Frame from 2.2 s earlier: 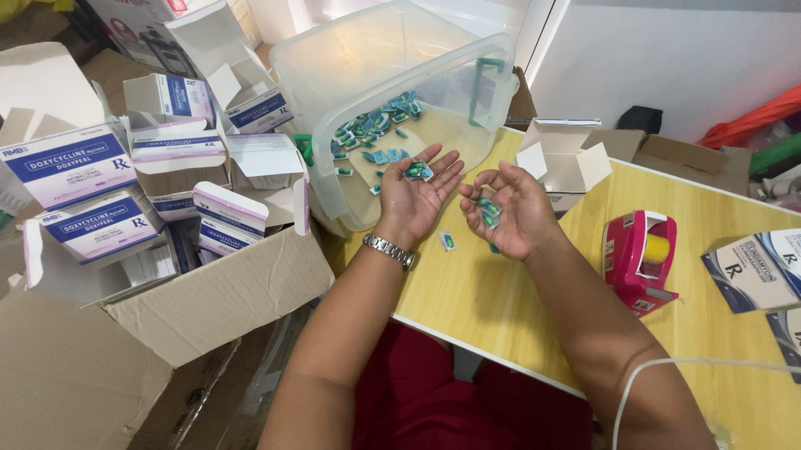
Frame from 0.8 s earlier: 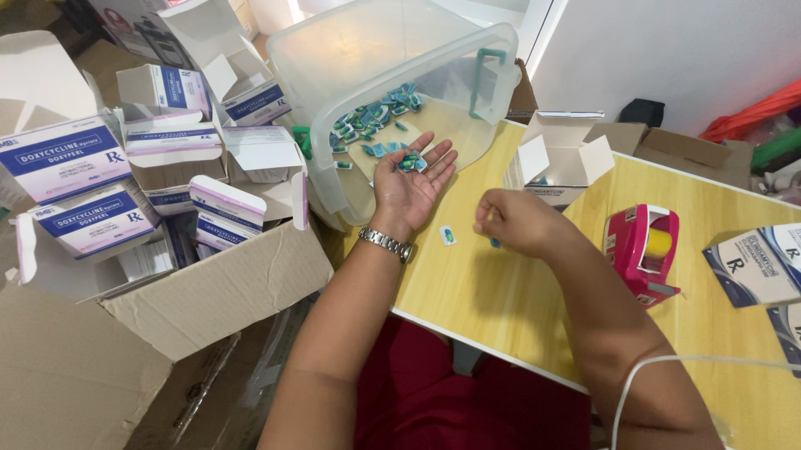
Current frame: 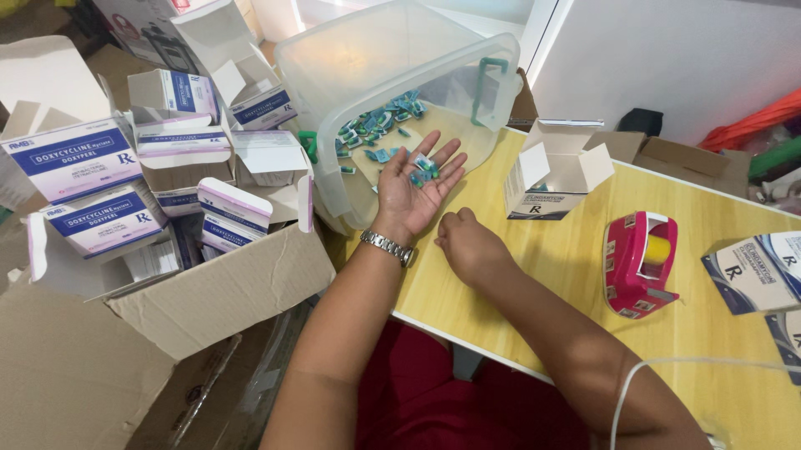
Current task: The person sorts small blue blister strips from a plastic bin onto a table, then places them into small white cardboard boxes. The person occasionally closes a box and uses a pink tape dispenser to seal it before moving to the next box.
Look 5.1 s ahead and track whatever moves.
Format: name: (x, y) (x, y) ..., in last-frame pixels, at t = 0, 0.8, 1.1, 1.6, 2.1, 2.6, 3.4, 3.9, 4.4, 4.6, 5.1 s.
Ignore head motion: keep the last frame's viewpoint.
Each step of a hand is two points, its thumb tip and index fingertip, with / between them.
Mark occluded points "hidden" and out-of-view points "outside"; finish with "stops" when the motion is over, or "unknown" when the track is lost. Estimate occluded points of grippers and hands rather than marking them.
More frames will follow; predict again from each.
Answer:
open white medicine box: (554, 175) (554, 175) (554, 175) (554, 175) (554, 175) (554, 175) (554, 175) (554, 175) (554, 175) (599, 166) (624, 187)
handful of blue blister pieces: (423, 170) (396, 156) (399, 174) (405, 177) (412, 180) (461, 200) (592, 143) hidden hidden hidden hidden
left hand: (403, 147)/(438, 132) (398, 150)/(398, 145) (409, 173)/(402, 168) (393, 180)/(396, 178) (423, 160)/(421, 164) (472, 197)/(467, 193) (451, 185)/(421, 142) (434, 148)/(388, 116) (418, 133)/(373, 126) (427, 148)/(399, 130) (416, 131)/(411, 127)
right hand: (436, 241)/(448, 231) (448, 239)/(450, 226) (465, 214)/(472, 200) (551, 145)/(556, 141) (539, 152)/(536, 146) (486, 184)/(447, 188) (582, 131)/(588, 119) (499, 179)/(496, 169) (459, 207)/(457, 196) (482, 199)/(484, 178) (476, 196)/(486, 175)

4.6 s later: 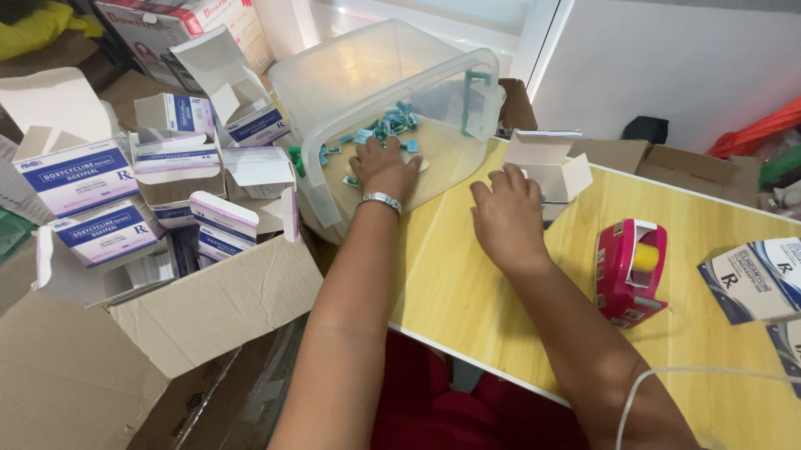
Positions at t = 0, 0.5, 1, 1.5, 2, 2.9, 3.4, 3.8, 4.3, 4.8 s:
open white medicine box: (551, 176) (574, 196) (551, 193) stops
handful of blue blister pieces: hidden hidden (452, 196) (439, 201) (435, 197) (442, 209) (418, 189) (430, 196) (441, 200) (447, 199)
small bunch of blue blister pieces: hidden hidden hidden (474, 216) (479, 215) (470, 220) (594, 158) hidden hidden hidden
left hand: (421, 160)/(395, 143) (410, 144)/(406, 140) (460, 168)/(463, 179) (451, 176)/(462, 176) (446, 178)/(450, 176) (452, 181)/(455, 185) (417, 160)/(420, 161) (431, 169)/(434, 171) (440, 173)/(442, 177) (439, 171)/(441, 175)
right hand: (473, 209)/(475, 188) (466, 206)/(474, 186) (493, 180)/(460, 191) (495, 188)/(458, 192) (476, 206)/(463, 188) (463, 198)/(464, 198) (575, 160)/(572, 154) (568, 191)/(560, 182) (499, 202)/(512, 183) (477, 192)/(471, 184)

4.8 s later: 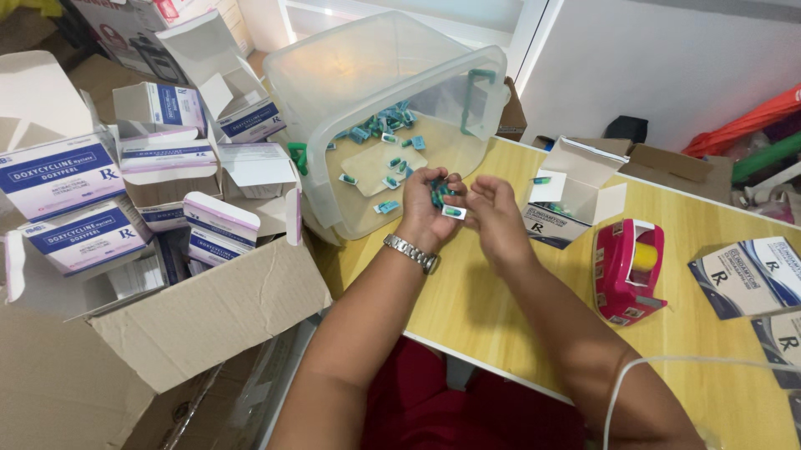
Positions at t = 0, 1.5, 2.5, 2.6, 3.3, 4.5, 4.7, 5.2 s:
handful of blue blister pieces: (444, 198) (459, 199) (412, 179) (412, 179) (401, 175) (438, 187) stops
small bunch of blue blister pieces: hidden (469, 219) (470, 214) (469, 213) (469, 211) (553, 146) hidden hidden
left hand: (437, 169)/(439, 174) (456, 173)/(461, 170) (408, 157)/(406, 152) (408, 158)/(405, 153) (389, 157)/(395, 152) (426, 165)/(436, 156) stops
right hand: (477, 192)/(471, 183) (493, 195)/(464, 199) (473, 195)/(460, 178) (482, 196)/(459, 177) (496, 195)/(458, 172) (565, 142)/(558, 153) (562, 148)/(571, 153) (570, 175)/(571, 176)

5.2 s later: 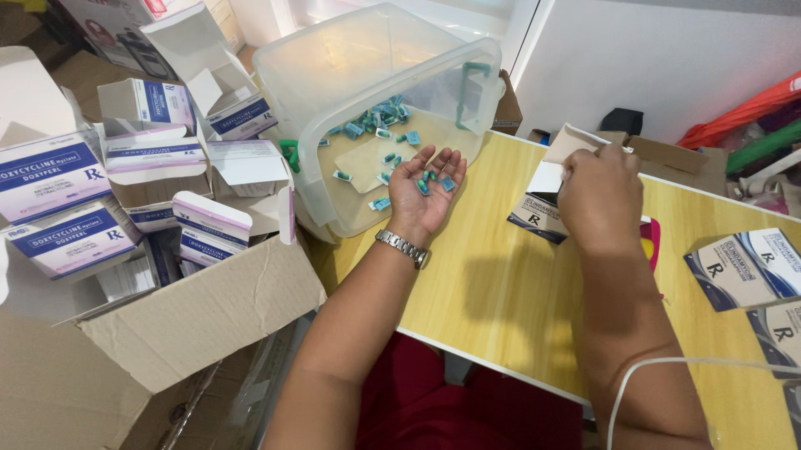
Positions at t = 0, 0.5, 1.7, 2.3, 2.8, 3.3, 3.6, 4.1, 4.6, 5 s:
clear plastic bin: (376, 115) (376, 115) (376, 115) (376, 115) (376, 115) (376, 115) (376, 115) (386, 113) (388, 119) (398, 138)
handful of blue blister pieces: (433, 183) (457, 200) (380, 158) (417, 169) (522, 185) hidden hidden hidden hidden hidden
pile of blue blister pieces: hidden hidden hidden hidden hidden hidden hidden hidden (366, 159) (407, 201)
left hand: (420, 161)/(432, 151) (453, 174)/(475, 164) (353, 136)/(361, 132) (396, 132)/(412, 131) (455, 165)/(461, 161) (512, 204)/(509, 204) (500, 216)/(496, 206) (473, 203)/(470, 198) (474, 200)/(471, 197) (442, 154)/(442, 156)
right hand: (567, 169)/(567, 170) (554, 163)/(566, 173) (427, 210)/(417, 186) (447, 165)/(429, 160) (529, 158)/(521, 164) (549, 169)/(559, 161) (444, 193)/(444, 158) (352, 186)/(360, 130) (362, 171)/(361, 150) (424, 218)/(419, 206)

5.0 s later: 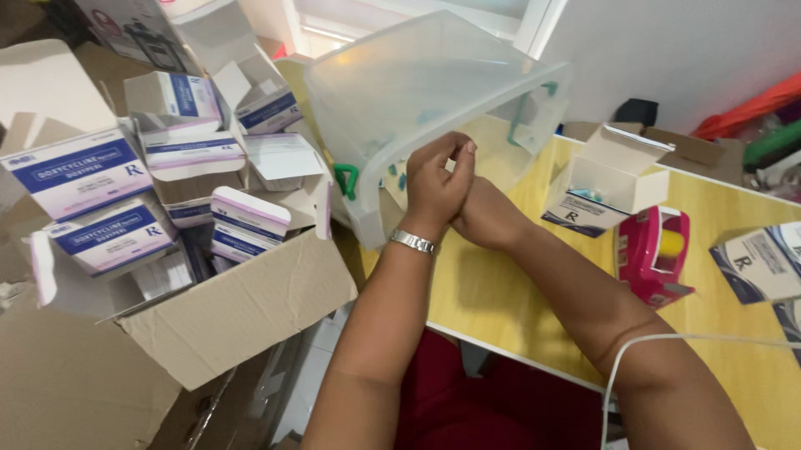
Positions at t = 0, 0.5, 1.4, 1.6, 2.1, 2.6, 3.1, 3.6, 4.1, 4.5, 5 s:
pile of blue blister pieces: (434, 194) (502, 259) stops
small bunch of blue blister pieces: hidden hidden hidden hidden hidden (519, 253) (518, 252) (523, 252) (531, 230) (528, 218) (512, 222)
left hand: (471, 147)/(471, 148) (478, 186)/(488, 178) (487, 242)/(506, 227) (487, 245)/(505, 227) (498, 241)/(506, 226) (492, 242)/(500, 234) (488, 238)/(496, 231) (488, 242)/(495, 232) (488, 238)/(493, 230) (491, 230)/(492, 226) (492, 213)/(488, 208)
right hand: (447, 212)/(442, 200) (527, 231)/(505, 220) (514, 251)/(516, 236) (518, 251)/(517, 231) (525, 264)/(523, 238) (523, 265)/(523, 246) (522, 263)/(520, 246) (525, 262)/(525, 249) (527, 239)/(535, 230) (537, 220)/(535, 212) (515, 236)/(516, 217)

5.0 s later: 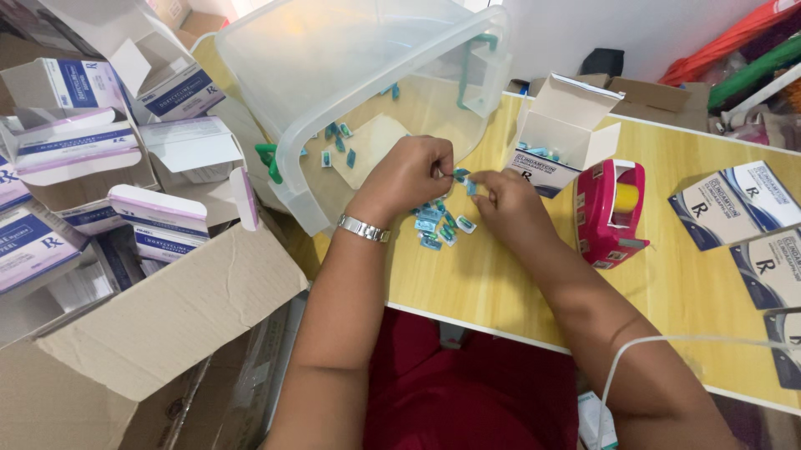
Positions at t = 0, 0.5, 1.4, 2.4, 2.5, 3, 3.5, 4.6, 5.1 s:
small bunch of blue blister pieces: (471, 186) (486, 197) hidden hidden hidden hidden hidden hidden hidden
small bunch of blue blister pieces: hidden hidden hidden hidden hidden (476, 219) (480, 214) (476, 204) (471, 198)
left hand: (446, 179)/(441, 174) (481, 185)/(477, 179) (449, 138)/(437, 138) (452, 164)/(453, 156) (449, 173)/(461, 166) (453, 185)/(470, 178) (456, 203)/(471, 190) (464, 206)/(491, 161) (461, 201)/(494, 153)
right hand: (475, 200)/(475, 181) (506, 168)/(474, 168) (532, 137)/(529, 127) (492, 214)/(468, 194) (490, 236)/(468, 207) (479, 250)/(474, 209) (475, 237)/(474, 202) (479, 217)/(478, 197) (479, 202)/(481, 190)

